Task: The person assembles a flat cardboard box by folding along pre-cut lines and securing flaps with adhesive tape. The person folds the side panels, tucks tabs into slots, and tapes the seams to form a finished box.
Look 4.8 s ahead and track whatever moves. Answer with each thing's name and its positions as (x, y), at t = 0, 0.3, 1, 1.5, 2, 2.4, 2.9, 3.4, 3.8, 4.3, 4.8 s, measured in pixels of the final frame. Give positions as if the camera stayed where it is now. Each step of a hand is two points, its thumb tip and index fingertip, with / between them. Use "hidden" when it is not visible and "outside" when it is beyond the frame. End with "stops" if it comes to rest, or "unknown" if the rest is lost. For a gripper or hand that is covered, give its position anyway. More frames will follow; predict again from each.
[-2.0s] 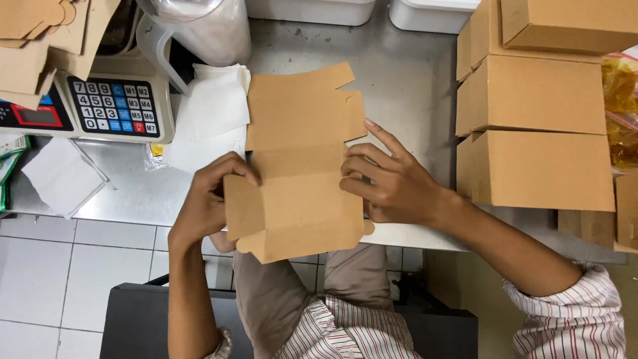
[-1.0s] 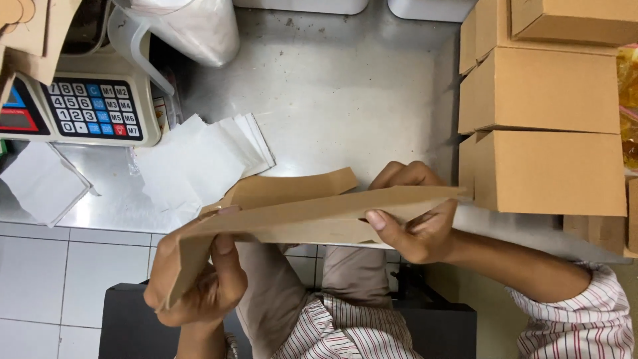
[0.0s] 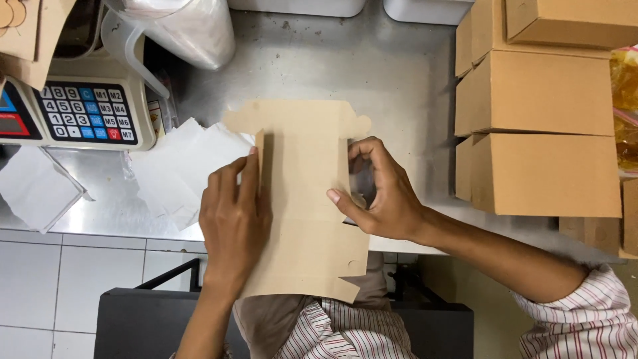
flat brown cardboard box blank: (302, 199) (301, 203) (304, 211) (307, 216) (306, 223) (295, 232) (283, 163) (278, 151) (279, 155) (275, 157) (270, 153)
loose pile of white paper napkins: (184, 170) (184, 170) (183, 168) (192, 157) (153, 161) stops
left hand: (254, 174)/(255, 152) (292, 183)/(273, 157) (238, 196)/(233, 161) (244, 193)/(229, 158) (263, 273)/(218, 250) (229, 263)/(201, 242) (231, 101)/(227, 64) (337, 212)/(333, 189) (333, 228)/(324, 205) (332, 243)/(348, 169) (316, 197)/(335, 174)
right hand: (335, 189)/(350, 158) (332, 193)/(330, 158) (335, 185)/(356, 175) (340, 177)/(345, 135) (346, 178)/(349, 132) (349, 179)/(357, 133) (357, 189)/(365, 179) (377, 188)/(366, 177) (377, 181)/(364, 143) (349, 187)/(356, 119) (359, 142)/(351, 111)

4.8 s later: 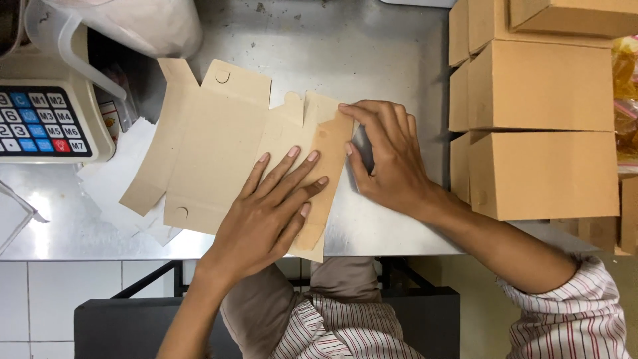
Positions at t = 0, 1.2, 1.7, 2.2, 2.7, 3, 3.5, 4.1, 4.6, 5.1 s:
right hand: (351, 143)/(343, 109) (319, 208)/(320, 125) (350, 141)/(357, 93) (343, 150)/(345, 104) (335, 172)/(339, 113) (330, 183)/(334, 116) (328, 196)/(330, 119) (318, 221)/(328, 116) (351, 143)/(342, 121) (338, 174)/(336, 126)

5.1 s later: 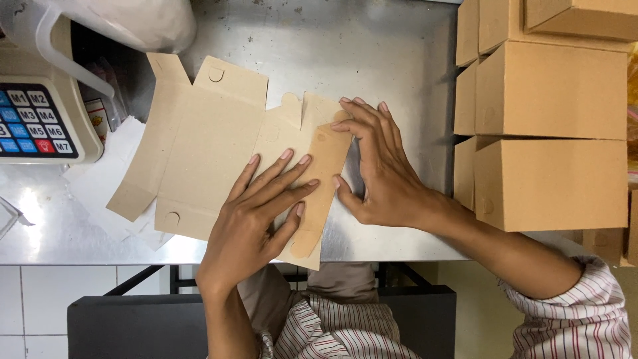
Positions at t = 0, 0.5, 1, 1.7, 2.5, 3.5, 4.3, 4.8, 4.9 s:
flat brown cardboard box blank: (246, 160) (248, 159) (249, 166) (270, 213) (239, 191) (227, 186) (225, 181) stops
left hand: (301, 207)/(320, 182) (304, 207)/(307, 161) (287, 210)/(299, 172) outside/(166, 328) (328, 219)/(310, 174) (292, 220)/(297, 175) (294, 214)/(298, 173) stops
right hand: (335, 179)/(334, 129) (323, 199)/(330, 128) (325, 225)/(316, 178) (357, 220)/(363, 220) (337, 181)/(355, 124) (328, 169)/(319, 139) (332, 171)/(317, 174) (325, 199)/(321, 205) (328, 203)/(323, 212)

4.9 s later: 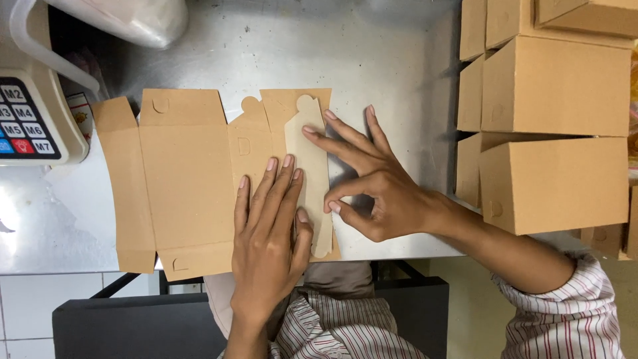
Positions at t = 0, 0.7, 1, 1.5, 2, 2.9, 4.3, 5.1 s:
flat brown cardboard box blank: (224, 182) (231, 180) (230, 181) (233, 181) stops
left hand: (297, 213)/(302, 172) (308, 216)/(308, 177) (308, 217)/(308, 178) (307, 216)/(308, 177) (308, 214)/(312, 177) stops
right hand: (332, 203)/(326, 213) (330, 137)/(338, 121) (330, 140)/(339, 140) (329, 181)/(337, 182) (334, 211)/(342, 208) (334, 149)/(343, 148) (334, 214)/(349, 214) (336, 158)/(340, 148)

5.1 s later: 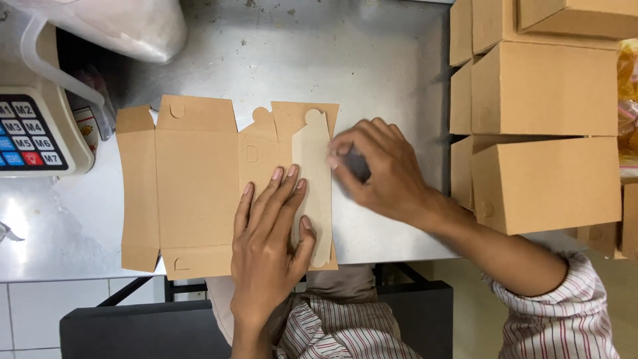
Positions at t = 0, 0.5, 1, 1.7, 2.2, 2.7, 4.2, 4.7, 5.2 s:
flat brown cardboard box blank: (234, 186) (233, 185) (235, 187) (238, 192) (252, 196) (307, 247) (268, 141) (276, 141) (272, 138)
left hand: (303, 218)/(307, 183) (302, 219)/(305, 183) (303, 219)/(306, 183) (306, 249)/(264, 194) (293, 317)/(271, 265) outside/(334, 344) (320, 237)/(317, 184) (341, 245)/(339, 184) (375, 249)/(361, 186)
right hand: (330, 162)/(334, 153) (325, 165)/(323, 131) (323, 208)/(317, 150) (341, 217)/(314, 217) (345, 228)/(324, 226) (408, 211)/(409, 166) (372, 167)/(399, 118) (382, 190)/(371, 158) (381, 171)/(358, 159)

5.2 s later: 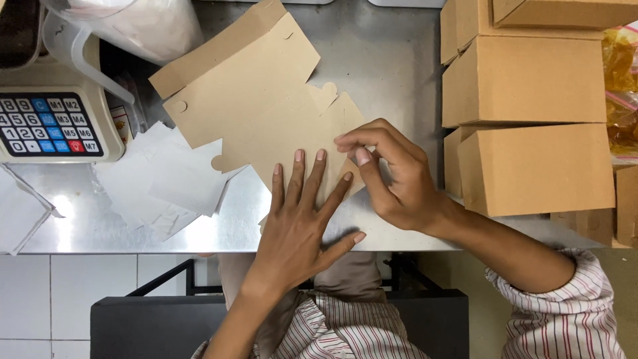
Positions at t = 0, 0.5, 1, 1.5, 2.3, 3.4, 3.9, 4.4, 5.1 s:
flat brown cardboard box blank: (267, 125) (259, 145) (260, 136) stops
left hand: (365, 232)/(351, 172) (353, 253)/(320, 219) (357, 246)/(320, 215) (354, 243)/(318, 217) stops
right hand: (361, 151)/(342, 142) (337, 201)/(303, 191) (331, 220)/(297, 168) (324, 199)/(301, 161) (327, 203)/(301, 160) (330, 221)/(297, 164) (320, 194)/(303, 159) (325, 208)/(303, 161) (331, 224)/(298, 168)

